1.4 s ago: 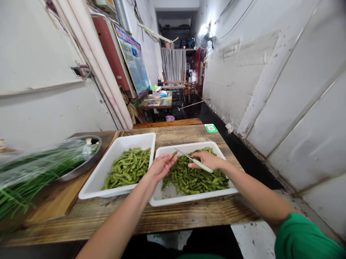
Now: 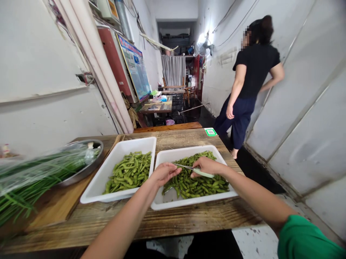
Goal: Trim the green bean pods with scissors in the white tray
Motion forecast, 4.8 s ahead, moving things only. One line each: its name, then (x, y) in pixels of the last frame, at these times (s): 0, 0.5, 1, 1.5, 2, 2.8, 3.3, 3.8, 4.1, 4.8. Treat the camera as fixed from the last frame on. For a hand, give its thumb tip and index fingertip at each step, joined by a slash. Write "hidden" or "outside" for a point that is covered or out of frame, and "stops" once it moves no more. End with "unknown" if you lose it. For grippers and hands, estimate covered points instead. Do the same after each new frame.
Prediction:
scissors with pale green handles: (194, 170) (194, 163) (194, 162) (192, 159) (192, 161) (190, 167) (192, 167) (193, 161) (191, 163) (193, 164)
handful of green bean pods: hidden hidden (177, 187) (173, 166) (173, 161) (172, 169) (174, 168) (174, 158) (175, 162) (174, 165)
left hand: (179, 168)/(176, 168) (158, 163)/(158, 160) (176, 189)/(182, 190) (177, 162)/(178, 165) (177, 162)/(176, 156) (178, 167)/(178, 169) (180, 167)/(177, 169) (175, 160)/(174, 156) (176, 161)/(176, 160) (177, 163)/(176, 162)
right hand: (192, 178)/(197, 175) (192, 171)/(195, 164) (193, 172)/(195, 163) (191, 168)/(193, 160) (191, 172)/(191, 161) (191, 176)/(193, 170) (196, 175)/(194, 170) (193, 171)/(193, 164) (191, 173)/(191, 166) (194, 173)/(195, 168)

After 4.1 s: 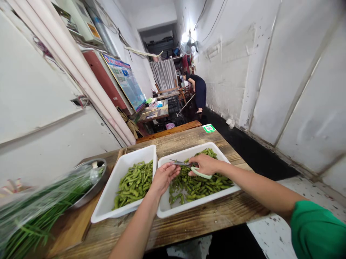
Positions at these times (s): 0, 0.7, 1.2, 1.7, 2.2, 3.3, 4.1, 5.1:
scissors with pale green handles: (190, 165) (193, 166) (194, 163) (194, 163) (192, 161) (194, 172) (193, 168) (195, 164)
handful of green bean pods: (174, 167) (174, 170) (150, 176) hidden hidden hidden hidden hidden
handful of green bean pods: hidden hidden hidden (185, 191) (177, 170) (177, 176) (174, 168) hidden
left hand: (175, 166)/(175, 165) (176, 168)/(176, 167) (157, 173)/(158, 170) (184, 197)/(186, 199) (175, 169)/(171, 170) (181, 172)/(180, 176) (174, 168)/(171, 169) (173, 185)/(175, 187)
right hand: (191, 176)/(191, 168) (194, 174)/(195, 169) (196, 169)/(197, 164) (196, 168)/(197, 163) (194, 167)/(195, 162) (193, 180)/(198, 177) (191, 176)/(192, 170) (196, 171)/(198, 165)

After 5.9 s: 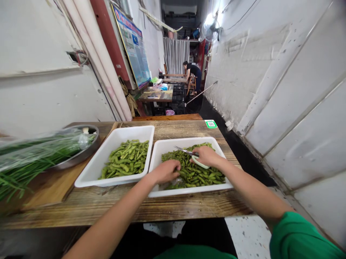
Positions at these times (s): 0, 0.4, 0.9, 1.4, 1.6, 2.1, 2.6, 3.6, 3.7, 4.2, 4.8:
scissors with pale green handles: (191, 154) (190, 156) (189, 157) (190, 160) (190, 162) (191, 156) (187, 155) (190, 157) (190, 155) stops
handful of green bean pods: (177, 170) (171, 155) (172, 154) (172, 158) (172, 159) (171, 156) (172, 154) (171, 159) hidden hidden hidden
handful of green bean pods: hidden hidden hidden hidden hidden hidden hidden hidden hidden (173, 161) (173, 152)
left hand: (178, 175)/(179, 172) (177, 154)/(175, 154) (176, 155)/(175, 154) (177, 159)/(176, 157) (177, 160)/(177, 158) (176, 159)/(176, 158) (177, 155)/(174, 160) (174, 159)/(173, 162) (161, 153)/(161, 152) (172, 165)/(175, 164) (177, 152)/(178, 153)
right hand: (191, 160)/(194, 156) (187, 162)/(190, 159) (186, 163)/(192, 165) (188, 167)/(194, 166) (188, 169)/(193, 166) (188, 163)/(191, 159) (185, 164)/(187, 156) (189, 164)/(191, 159) (190, 162)/(193, 157) stops

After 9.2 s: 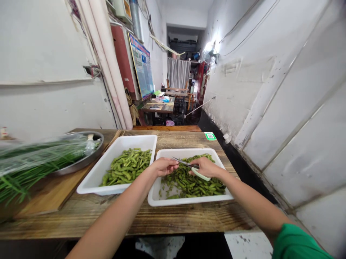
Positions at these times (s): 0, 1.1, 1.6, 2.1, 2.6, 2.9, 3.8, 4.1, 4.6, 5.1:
handful of green bean pods: hidden (175, 167) (177, 158) (177, 159) (176, 164) (176, 159) (175, 159) (176, 159) hidden hidden
left hand: (179, 164)/(178, 164) (178, 166)/(176, 168) (179, 159)/(179, 156) (179, 159)/(179, 159) (180, 163)/(179, 161) (181, 162)/(178, 160) (179, 159)/(178, 158) (180, 160)/(178, 158) (153, 150)/(154, 145) (175, 177)/(179, 173)
right hand: (191, 173)/(192, 170) (194, 169)/(194, 165) (190, 170)/(191, 163) (189, 170)/(191, 166) (192, 173)/(194, 169) (192, 169)/(194, 166) (191, 171)/(192, 164) (189, 170)/(193, 168) (191, 170)/(193, 164) (192, 168)/(196, 161)

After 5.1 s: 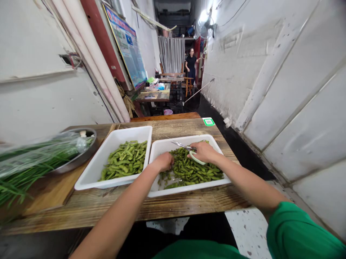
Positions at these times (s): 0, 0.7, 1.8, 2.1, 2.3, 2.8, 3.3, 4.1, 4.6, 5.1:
scissors with pale green handles: (189, 149) (189, 152) (190, 157) (189, 152) (188, 151) (187, 150) (189, 155) (190, 153) stops
handful of green bean pods: (171, 162) (171, 160) (173, 156) (171, 152) (170, 150) (171, 151) (170, 156) hidden hidden hidden
left hand: (171, 167)/(174, 163) (173, 162)/(172, 162) (176, 157)/(176, 156) (175, 155)/(175, 151) (174, 151)/(172, 149) (176, 151)/(173, 153) (175, 156)/(173, 155) (172, 160)/(172, 160) (172, 157)/(171, 158) unknown
right hand: (187, 157)/(191, 150) (188, 159)/(192, 152) (188, 166)/(193, 162) (187, 159)/(190, 154) (186, 160)/(188, 153) (186, 160)/(188, 150) (188, 164)/(191, 159) (189, 160)/(192, 155) stops

